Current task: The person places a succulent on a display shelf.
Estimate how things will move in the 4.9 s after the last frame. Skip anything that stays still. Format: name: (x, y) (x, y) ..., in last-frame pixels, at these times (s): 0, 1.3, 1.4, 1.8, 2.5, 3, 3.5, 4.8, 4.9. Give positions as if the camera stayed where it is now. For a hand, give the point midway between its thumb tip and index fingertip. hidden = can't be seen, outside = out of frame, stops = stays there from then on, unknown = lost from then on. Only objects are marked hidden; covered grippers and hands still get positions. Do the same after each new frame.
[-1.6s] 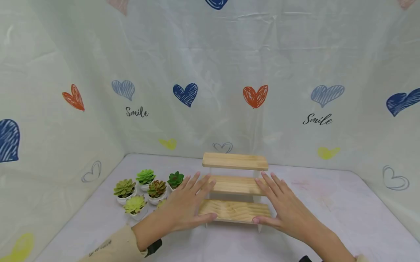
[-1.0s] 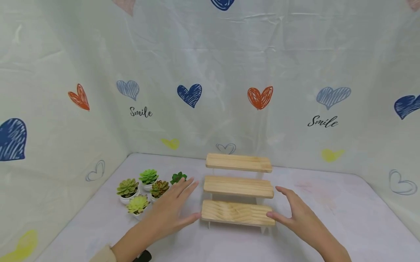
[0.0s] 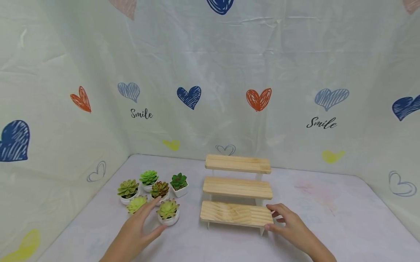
pale green succulent in round white pot: (169, 213) (169, 213) (169, 213) (169, 213) (169, 212) (170, 212) (171, 211) (223, 202) (226, 203)
left hand: (161, 212) (163, 213) (164, 213) (163, 214) (164, 214) (166, 213) (168, 212) (222, 203) (225, 204)

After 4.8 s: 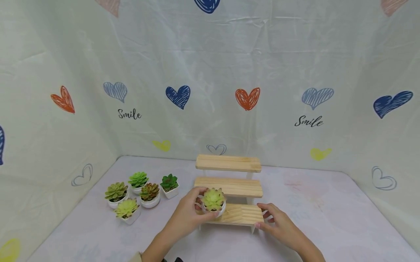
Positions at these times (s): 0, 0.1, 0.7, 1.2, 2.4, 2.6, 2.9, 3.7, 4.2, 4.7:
pale green succulent in round white pot: (214, 202) (217, 202) (239, 206) (241, 210) stops
left hand: (213, 203) (216, 204) (238, 207) (241, 210) (235, 208) (226, 204) (198, 200) (135, 200) (119, 205) (117, 211)

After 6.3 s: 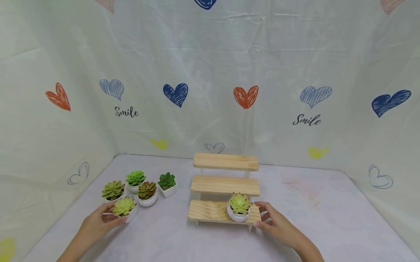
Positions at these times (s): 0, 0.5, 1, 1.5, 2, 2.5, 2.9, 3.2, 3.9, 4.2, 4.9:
pale green succulent in square white pot: (125, 209) (123, 208) (131, 201) (159, 197) (190, 198) (208, 201) (211, 205) stops
left hand: (116, 212) (114, 211) (122, 203) (155, 200) (185, 199) (202, 202) (205, 205) (203, 203) (204, 205) (204, 205) (200, 202)

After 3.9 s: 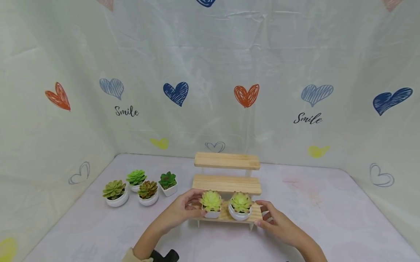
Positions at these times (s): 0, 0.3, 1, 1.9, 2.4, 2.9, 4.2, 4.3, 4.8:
reddish succulent in round white pot: (148, 193) (148, 193) (148, 193) (148, 193) (148, 193) (148, 193) (152, 194) (154, 195) (156, 198)
left hand: (206, 204) (205, 204) (201, 202) (167, 180) (149, 177) (143, 181) (147, 194) (148, 195) (150, 199)

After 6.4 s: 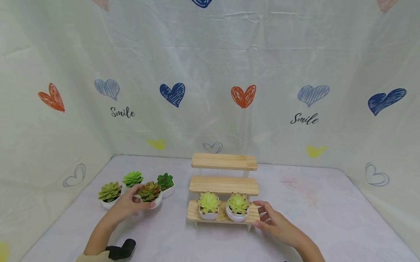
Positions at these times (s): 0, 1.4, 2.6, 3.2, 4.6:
reddish succulent in round white pot: (151, 195) (209, 174) (236, 177) stops
left hand: (148, 197) (207, 176) (227, 179) (226, 178) (152, 180)

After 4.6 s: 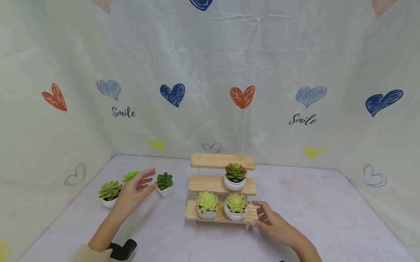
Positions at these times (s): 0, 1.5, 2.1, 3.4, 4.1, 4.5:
dark green succulent in square white pot: (165, 184) (165, 184) (165, 184) (170, 169) (194, 170) (204, 171)
left hand: (152, 178) (158, 185) (158, 185) (163, 169) (187, 169) (196, 169)

